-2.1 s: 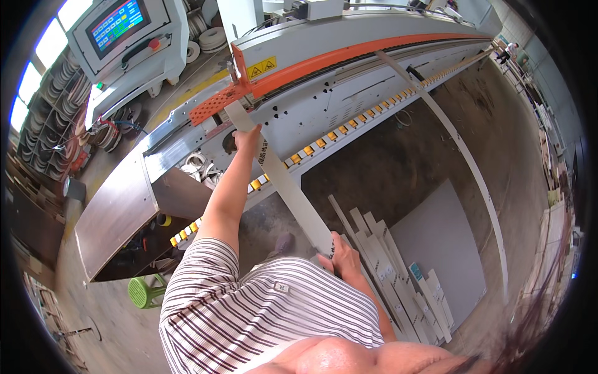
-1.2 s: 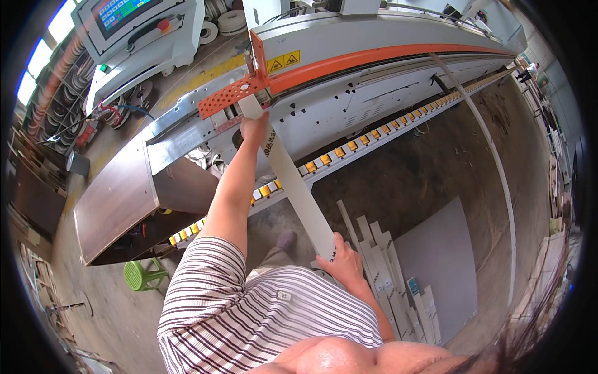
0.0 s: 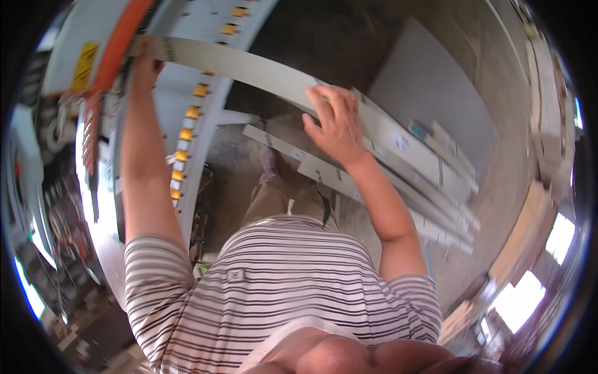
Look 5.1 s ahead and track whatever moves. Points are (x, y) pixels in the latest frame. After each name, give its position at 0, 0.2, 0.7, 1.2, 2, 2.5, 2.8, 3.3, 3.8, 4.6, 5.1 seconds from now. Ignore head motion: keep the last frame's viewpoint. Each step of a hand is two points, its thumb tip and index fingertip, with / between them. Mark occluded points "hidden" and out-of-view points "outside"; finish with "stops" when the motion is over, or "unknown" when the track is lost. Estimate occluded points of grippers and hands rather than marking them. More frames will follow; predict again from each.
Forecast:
long white board strip: (344, 180) (344, 180) (344, 172) (358, 196) (300, 237) (299, 229) (293, 233) (278, 243) (263, 242) (397, 99) (447, 35)
left hand: (155, 46)/(163, 50) (179, 89)/(177, 89) (181, 129)/(167, 126) (172, 130)/(173, 126) (142, 104)/(146, 106) (137, 98)/(129, 118) (137, 99)/(133, 113) (132, 97)/(131, 108) (132, 94)/(128, 108) (159, 65)/(161, 68) (170, 116)/(154, 109)
right hand: (313, 120)/(312, 97) (331, 169)/(335, 159) (309, 160)/(313, 154) (339, 179)/(345, 181) (358, 191)/(360, 194) (354, 192)/(370, 193) (353, 187)/(368, 191) (352, 188)/(370, 190) (354, 183)/(372, 188) (374, 126)/(382, 123) (303, 166)/(304, 162)

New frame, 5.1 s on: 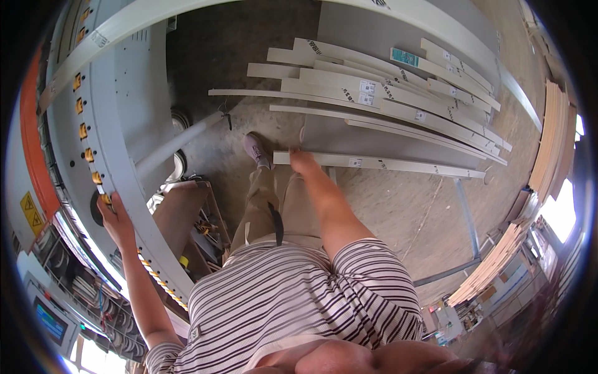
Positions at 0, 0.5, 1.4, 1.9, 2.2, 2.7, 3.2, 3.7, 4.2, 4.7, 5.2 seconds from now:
long white board strip: (383, 164) (367, 211) (264, 267) (203, 300) (185, 318) (168, 313) (217, 257) hidden hidden hidden hidden
long white board strip: (392, 124) (392, 124) (392, 124) (392, 124) (392, 124) (392, 124) (392, 124) (392, 124) (385, 113) (338, 130) (257, 183)
left hand: (114, 194)/(103, 190) (121, 198)/(107, 192) (90, 195)/(100, 186) (92, 180)/(102, 186) (90, 182)/(100, 187) (86, 175)/(96, 177) (77, 139)/(83, 135) (114, 184)/(99, 181) (109, 185)/(94, 186) (110, 194)/(107, 178) (93, 219)/(102, 204)
right hand: (292, 158)/(292, 151) (243, 192)/(248, 178) (341, 172)/(351, 174) (272, 203)/(297, 190) (259, 213)/(294, 197) (260, 187)/(294, 174) (229, 121)/(229, 103) (324, 128)/(327, 118) (320, 107)/(320, 106) (274, 122)/(286, 120) (302, 147)/(310, 146)

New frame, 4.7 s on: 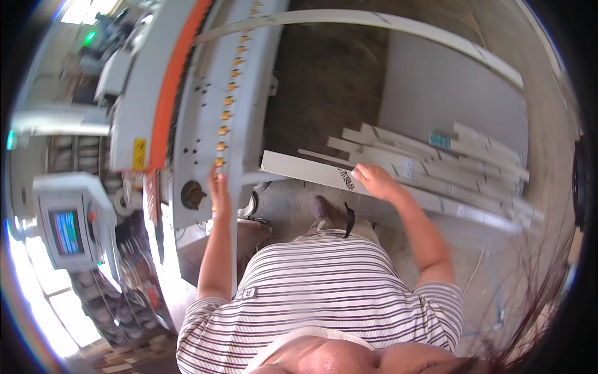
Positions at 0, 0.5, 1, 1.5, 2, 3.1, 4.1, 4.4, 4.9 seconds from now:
long white board strip: (388, 188) (331, 209) (329, 205) (325, 205) (337, 203) (415, 27) stops
long white board strip: hidden hidden hidden hidden hidden (457, 210) (392, 210) (349, 204) (294, 194)
left hand: (222, 175)/(220, 166) (191, 185)/(204, 181) (190, 173)/(193, 185) (189, 174)/(190, 183) (188, 173)/(186, 183) (213, 167)/(206, 165) (283, 183)/(285, 180) (227, 187)/(225, 179) (194, 186)/(197, 186)
right hand: (353, 173)/(359, 176) (363, 201)/(368, 204) (350, 206)/(368, 206) (332, 211)/(354, 212) (337, 209)/(359, 210) (369, 211)/(371, 204) (291, 198)/(289, 189) (348, 213)/(345, 197) (351, 213)/(349, 200)

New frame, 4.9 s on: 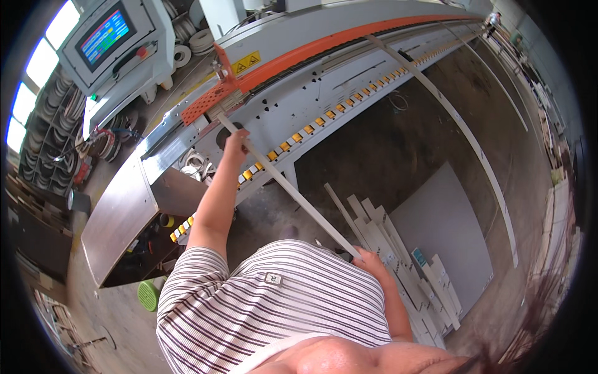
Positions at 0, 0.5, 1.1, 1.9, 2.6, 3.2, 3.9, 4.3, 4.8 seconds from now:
long white board strip: (313, 212) (298, 194) (300, 195) (314, 189) (444, 111) stops
long white board strip: (390, 262) (390, 262) (390, 262) (390, 262) (390, 262) (389, 266) (383, 285) (357, 241) (294, 191)
left hand: (244, 130)/(244, 132) (252, 117)/(239, 125) (248, 114)/(234, 120) (260, 104)/(247, 111) (276, 140)/(268, 130) (256, 130)/(250, 115) (350, 217)/(349, 210) (285, 146)/(281, 140) (253, 126)/(250, 129)
right hand: (353, 259)/(353, 249) (325, 223)/(333, 230) (322, 217)/(331, 225) (340, 205)/(346, 214) (352, 264)/(359, 257) (375, 271)/(377, 269) (333, 239)/(348, 227) (357, 270)/(367, 261) (325, 241)/(338, 231)

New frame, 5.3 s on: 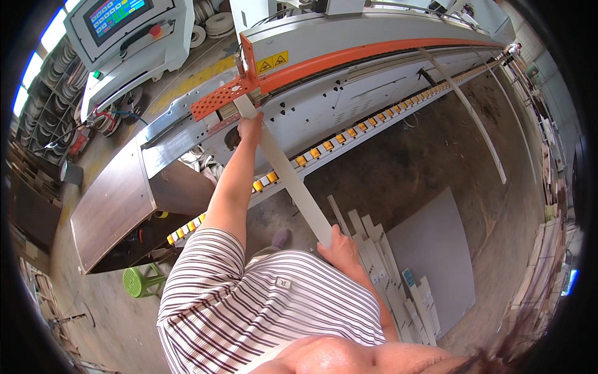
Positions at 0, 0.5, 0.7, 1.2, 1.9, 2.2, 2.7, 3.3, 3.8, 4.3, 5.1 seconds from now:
long white board strip: (302, 196) (302, 192) (306, 191) (349, 192) (478, 61) stops
long white board strip: hidden hidden hidden hidden (393, 293) (391, 300) (430, 308) (355, 264) (334, 250) (335, 251) (371, 223)
left hand: (261, 114)/(255, 121) (261, 112)/(254, 118) (263, 111)/(256, 117) (271, 100)/(271, 101) (305, 149)/(296, 132) (297, 146)/(289, 130) (288, 171)/(298, 170) (244, 134)/(252, 144) (263, 122)/(247, 127) (260, 118)/(241, 120) (277, 106)/(273, 104)
right hand: (321, 244)/(335, 234) (325, 240)/(336, 232) (330, 239)/(339, 231) (353, 201)/(361, 188) (369, 259)/(371, 256) (337, 271)/(344, 261) (335, 229)/(349, 216) (361, 285)/(370, 274) (340, 266)/(349, 251) (334, 268)/(348, 253) (366, 233)/(375, 219)

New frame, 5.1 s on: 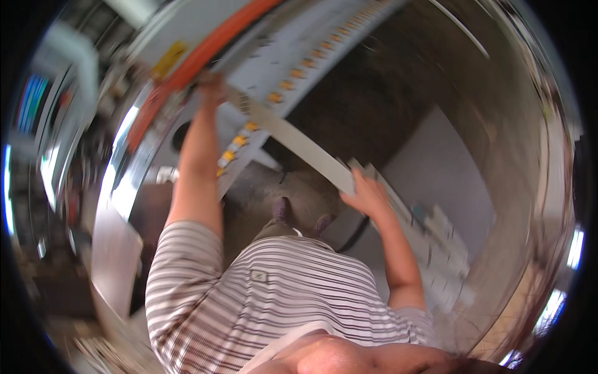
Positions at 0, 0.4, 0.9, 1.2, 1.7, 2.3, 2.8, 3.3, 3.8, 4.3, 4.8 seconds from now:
long white board strip: (348, 183) (476, 107) (476, 107) (476, 107) (476, 107) (476, 107) (476, 107) (476, 107) (476, 107) (476, 107) hidden
long white board strip: (418, 232) (418, 232) (400, 232) (399, 247) (412, 258) (339, 226) (304, 206) (302, 208) (316, 199) (356, 175) (374, 151)
left hand: (218, 86)/(214, 85) (244, 115)/(229, 109) (235, 110)/(222, 109) (238, 113)/(225, 109) (265, 174)/(279, 171) (188, 121)/(201, 129) (192, 113)/(186, 123) (185, 111)/(183, 119) (191, 102)/(187, 110) (213, 90)/(218, 98) (221, 139)/(206, 129)
right hand: (346, 194)/(354, 175) (325, 210)/(328, 202) (348, 195)/(349, 189) (333, 222)/(335, 210) (299, 203)/(308, 178) (357, 238)/(360, 226) (306, 225)/(312, 204) (298, 223)/(305, 202) (307, 211)/(313, 191) (322, 180)/(330, 166) (329, 222)/(334, 218)

